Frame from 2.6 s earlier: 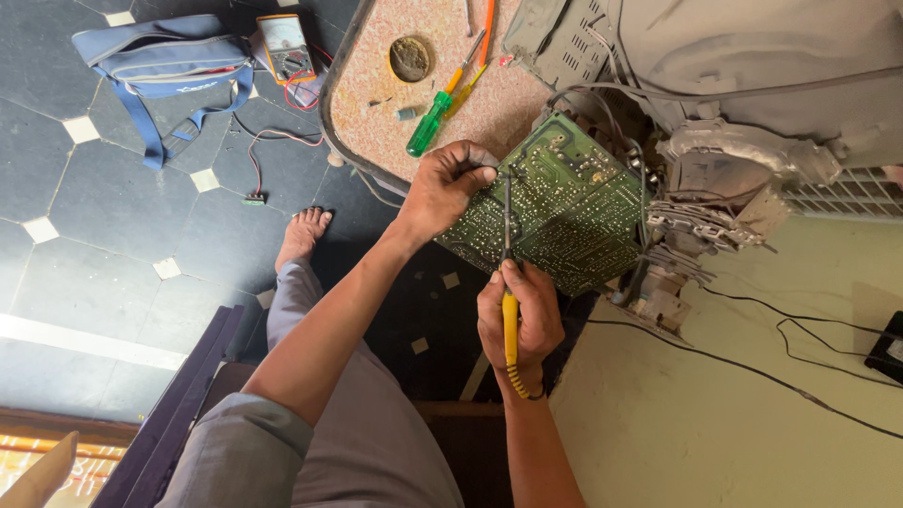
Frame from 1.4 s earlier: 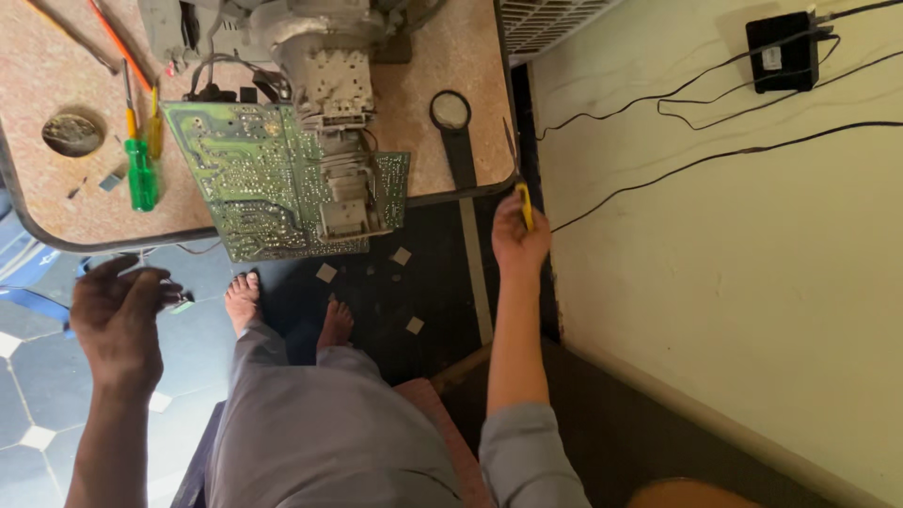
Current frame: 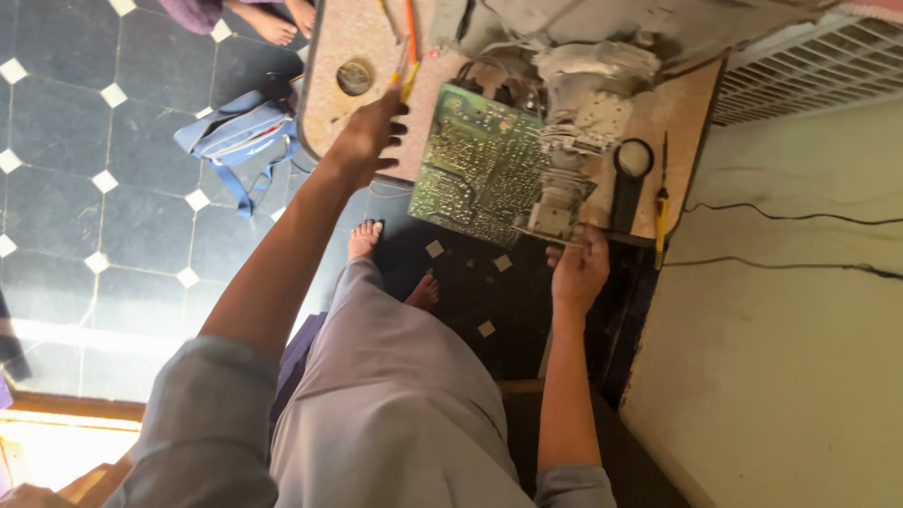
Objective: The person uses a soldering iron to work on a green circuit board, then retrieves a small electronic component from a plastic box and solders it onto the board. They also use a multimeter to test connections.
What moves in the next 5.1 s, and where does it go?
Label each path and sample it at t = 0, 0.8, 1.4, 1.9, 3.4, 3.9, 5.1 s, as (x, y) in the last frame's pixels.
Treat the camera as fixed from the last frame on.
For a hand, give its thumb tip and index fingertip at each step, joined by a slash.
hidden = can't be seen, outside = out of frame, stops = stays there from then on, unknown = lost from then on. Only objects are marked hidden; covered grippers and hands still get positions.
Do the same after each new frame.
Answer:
green circuit board: (483, 167) (453, 206) (438, 225) (436, 236) (499, 141) (501, 126) (444, 77)
left hand: (393, 88)/(410, 114) (405, 122)/(425, 152) (390, 169)/(396, 178) (384, 207)/(390, 202) (450, 226)/(461, 181) (445, 190)/(455, 158) (309, 251)/(266, 216)
right hand: (580, 232)/(583, 222) (544, 248)/(514, 253) (537, 267)/(504, 266) (527, 290)/(478, 271) (603, 172)/(592, 170) (610, 170)/(601, 168) (310, 197)/(291, 208)

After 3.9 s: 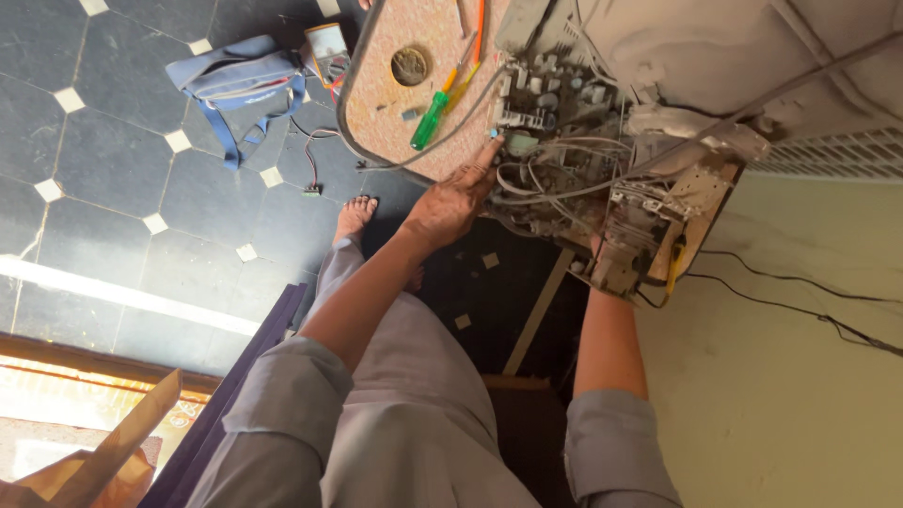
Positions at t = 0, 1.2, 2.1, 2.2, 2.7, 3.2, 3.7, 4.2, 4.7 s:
green circuit board: (557, 152) (518, 105) stops
orange multimeter: (329, 54) (329, 54) (329, 54) (329, 54) (325, 64) (338, 64) (217, 73) outside outside
left hand: (477, 200)/(493, 169) (326, 245)/(283, 201) (167, 214)/(182, 209) (189, 207)/(202, 203) (279, 196)/(286, 197) (284, 191)/(295, 193) (228, 167)/(247, 168) (181, 164)/(209, 149) (136, 159)/(166, 150)
right hand: (631, 200)/(624, 196) (357, 204)/(324, 205) (298, 96)/(308, 102) (319, 102)/(329, 104) (355, 114)/(387, 78) (384, 101)/(411, 75) (334, 126)/(341, 107) (183, 144)/(182, 118) (190, 157)/(191, 159)

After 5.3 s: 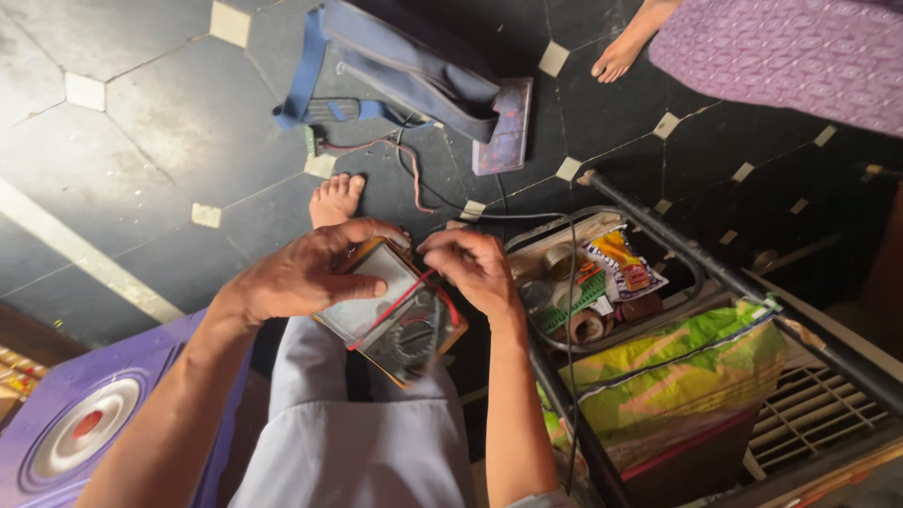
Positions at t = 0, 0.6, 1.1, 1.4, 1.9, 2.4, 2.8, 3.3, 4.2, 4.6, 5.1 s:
orange multimeter: (391, 310) (502, 130) (507, 81) (503, 9) stops
clear plastic component box: (504, 127) (504, 127) (504, 127) (504, 127) (506, 151) (481, 294) hidden hidden hidden hidden hidden
clear plastic box lid: (504, 127) (504, 127) (504, 127) (504, 127) (503, 143) (495, 388) hidden hidden hidden hidden hidden
thin rubber band: hidden hidden hidden hidden hidden (481, 256) (446, 391) outside outside outside hidden
left hand: (381, 286)/(400, 240) (434, 248)/(399, 214) (429, 269)/(413, 254) (433, 254)/(407, 242) (434, 246)/(417, 233) (395, 280)/(399, 239) (161, 368)/(354, 298) outside outside outside unknown
right hand: (433, 256)/(425, 247) (548, 185)/(537, 172) (531, 112)/(527, 106) (487, 191)/(553, 170) (478, 191)/(541, 164) (442, 283)/(531, 236) (494, 433)/(444, 353) outside outside outside (764, 374)/(758, 372)

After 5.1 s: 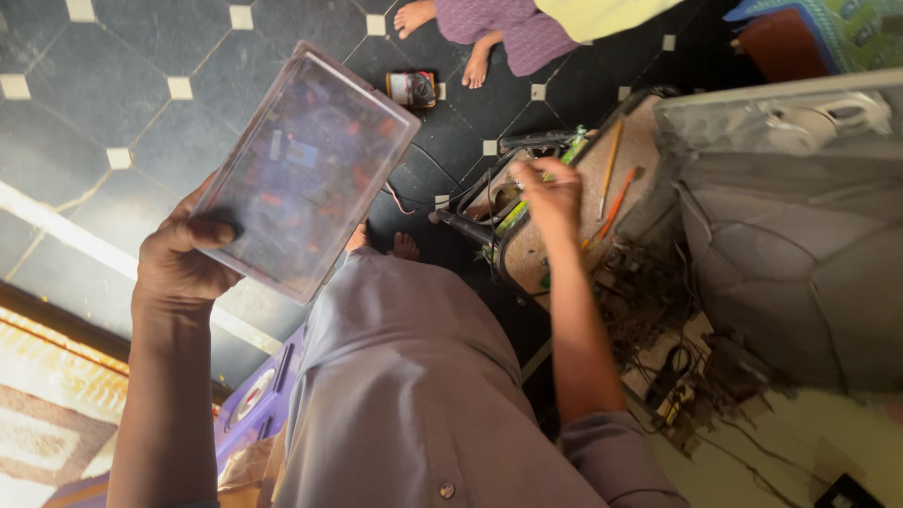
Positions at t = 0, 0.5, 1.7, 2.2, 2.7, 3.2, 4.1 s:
clear plastic component box: (308, 172) (276, 203) (348, 161) (400, 226) (402, 219) (385, 198) (365, 191)
clear plastic box lid: (308, 172) (286, 225) (362, 185) (406, 231) (405, 220) (385, 198) (439, 182)
blue shoulder bag: (355, 136) (355, 136) (355, 136) (355, 136) (340, 158) (327, 176) (327, 176)
left hand: (218, 241)/(256, 172) (243, 296)/(261, 249) (335, 210)/(350, 205) (365, 204)/(362, 171) unknown
right hand: (515, 165)/(520, 170) (448, 189)/(448, 197) (419, 229)/(422, 216) (446, 254)/(455, 248) (452, 243)/(457, 241) (433, 215)/(434, 211) (487, 217)/(491, 210)

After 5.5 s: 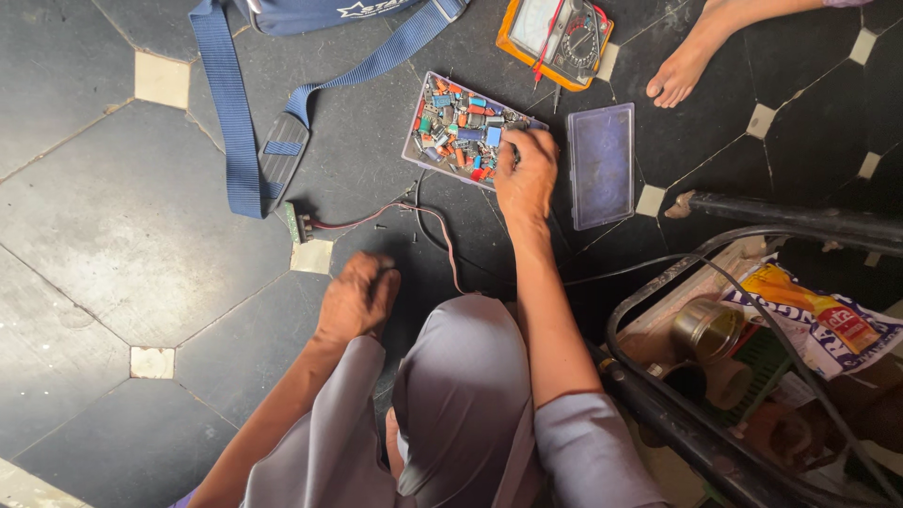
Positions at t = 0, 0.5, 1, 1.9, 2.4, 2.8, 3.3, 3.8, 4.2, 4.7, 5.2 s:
small dark capacitor: hidden hidden hidden hidden hidden (489, 141) (500, 192) (493, 188) (479, 189) (490, 188) (818, 250)
left hand: (389, 275)/(386, 264) (407, 295)/(402, 276) (407, 289)/(403, 272) (404, 287)/(404, 269) (405, 284)/(405, 269) (407, 276)/(408, 265) (481, 200)/(493, 182) (468, 192)/(473, 184) (460, 184)/(466, 191) (478, 178)/(482, 180) (731, 225)/(740, 238)
right hand: (507, 144)/(507, 134) (504, 165)/(510, 158) (515, 164)/(521, 157) (478, 145)/(484, 128) (462, 143)/(482, 131) (477, 143)/(485, 132) (510, 203)/(508, 182) (499, 198)/(502, 177) (490, 198)/(489, 179) (489, 199)/(523, 137) (897, 281)/outside

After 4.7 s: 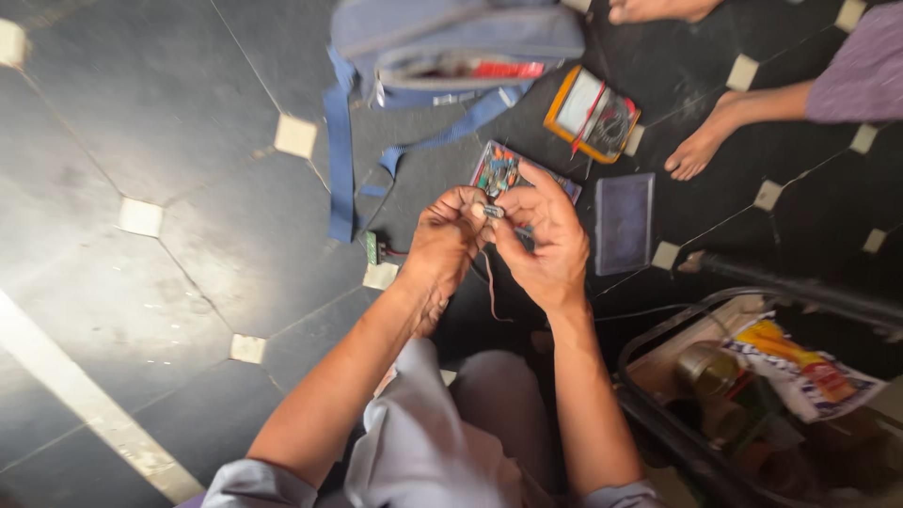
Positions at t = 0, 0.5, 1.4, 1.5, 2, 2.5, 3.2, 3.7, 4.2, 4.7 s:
small dark capacitor: (492, 212) (731, 249) outside outside outside outside outside outside outside outside
left hand: (484, 204)/(487, 205) (674, 234)/(679, 243) (875, 496)/(843, 479) outside/(833, 500) outside outside outside outside outside (854, 440)/(878, 426)
right hand: (491, 220)/(516, 169) (779, 269)/(814, 244) outside/(896, 402) outside outside outside outside outside outside outside

